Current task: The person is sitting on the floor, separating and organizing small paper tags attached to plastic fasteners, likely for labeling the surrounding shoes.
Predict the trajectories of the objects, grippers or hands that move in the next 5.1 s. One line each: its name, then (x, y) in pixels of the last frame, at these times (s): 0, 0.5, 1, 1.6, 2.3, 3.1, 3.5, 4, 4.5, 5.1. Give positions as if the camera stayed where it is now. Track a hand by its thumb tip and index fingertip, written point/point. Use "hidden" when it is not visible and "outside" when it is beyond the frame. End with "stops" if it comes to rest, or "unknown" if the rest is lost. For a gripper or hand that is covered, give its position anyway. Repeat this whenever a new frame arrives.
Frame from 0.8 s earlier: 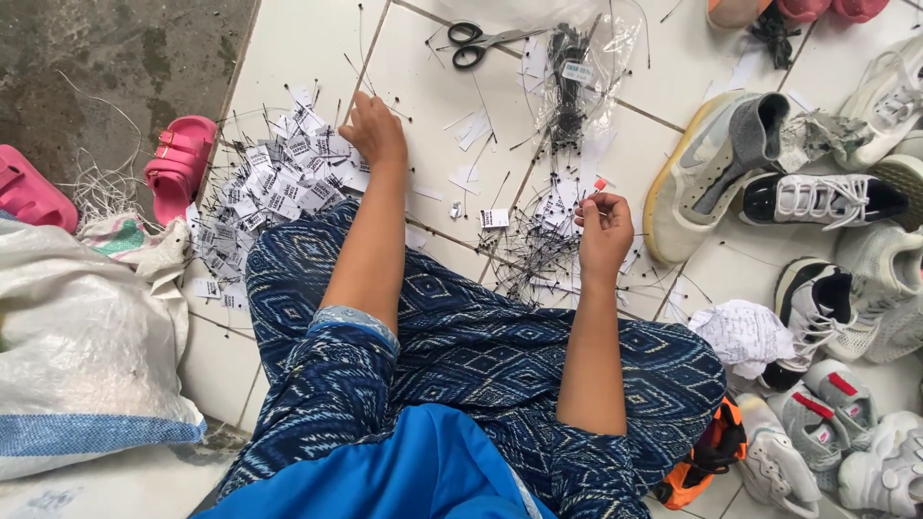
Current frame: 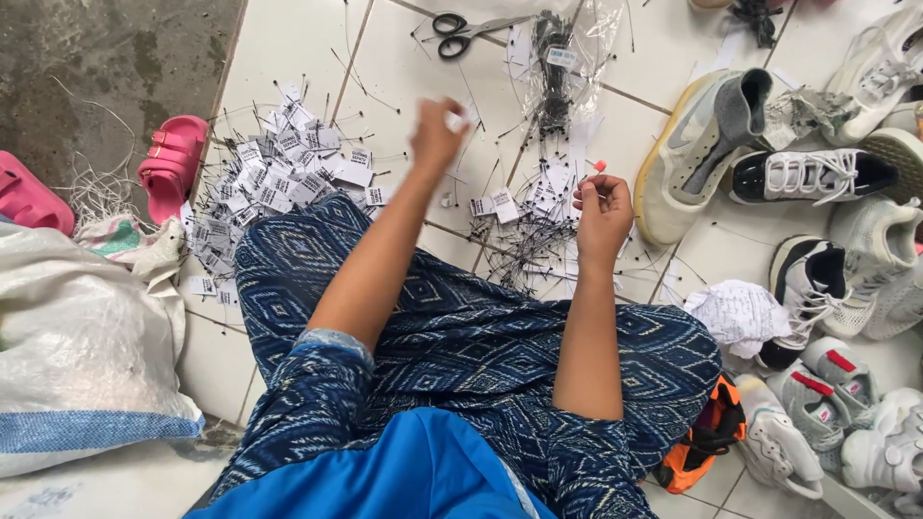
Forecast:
white printed paper tag: (482, 206) hidden hidden (508, 201) (525, 192) (531, 188) (521, 197) (352, 132) hidden hidden
left hand: (466, 126)/(460, 114) (497, 195)/(485, 168) (495, 198)/(492, 192) (502, 208)/(500, 192) (517, 209)/(517, 204) (519, 195)/(517, 189) (526, 184)/(525, 181) (345, 130)/(345, 132) (417, 134)/(402, 108) (426, 119)/(401, 96)
right hand: (589, 185)/(591, 182) (581, 184)/(584, 182) (585, 196)/(590, 188) (515, 214)/(516, 201) (535, 200)/(537, 191) (537, 197)/(540, 189) (526, 199)/(529, 192) (521, 213)/(523, 204) (519, 216)/(519, 207) (525, 203)/(525, 195)

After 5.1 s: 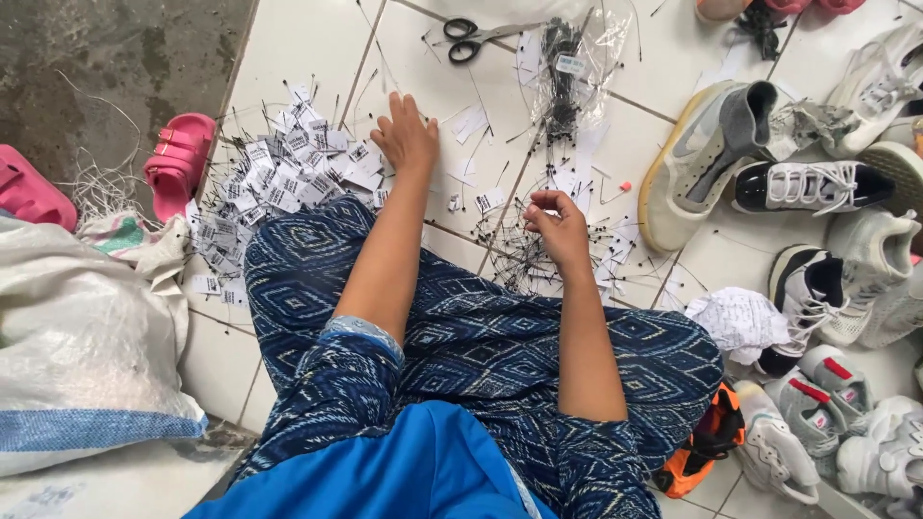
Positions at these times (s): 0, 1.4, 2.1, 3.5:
left hand: (433, 120)/(408, 97) (465, 186)/(477, 175) (470, 181)/(462, 159) (507, 210)/(510, 196)
right hand: (531, 207)/(531, 199) (541, 211)/(549, 192) (489, 186)/(490, 184) (523, 190)/(529, 188)

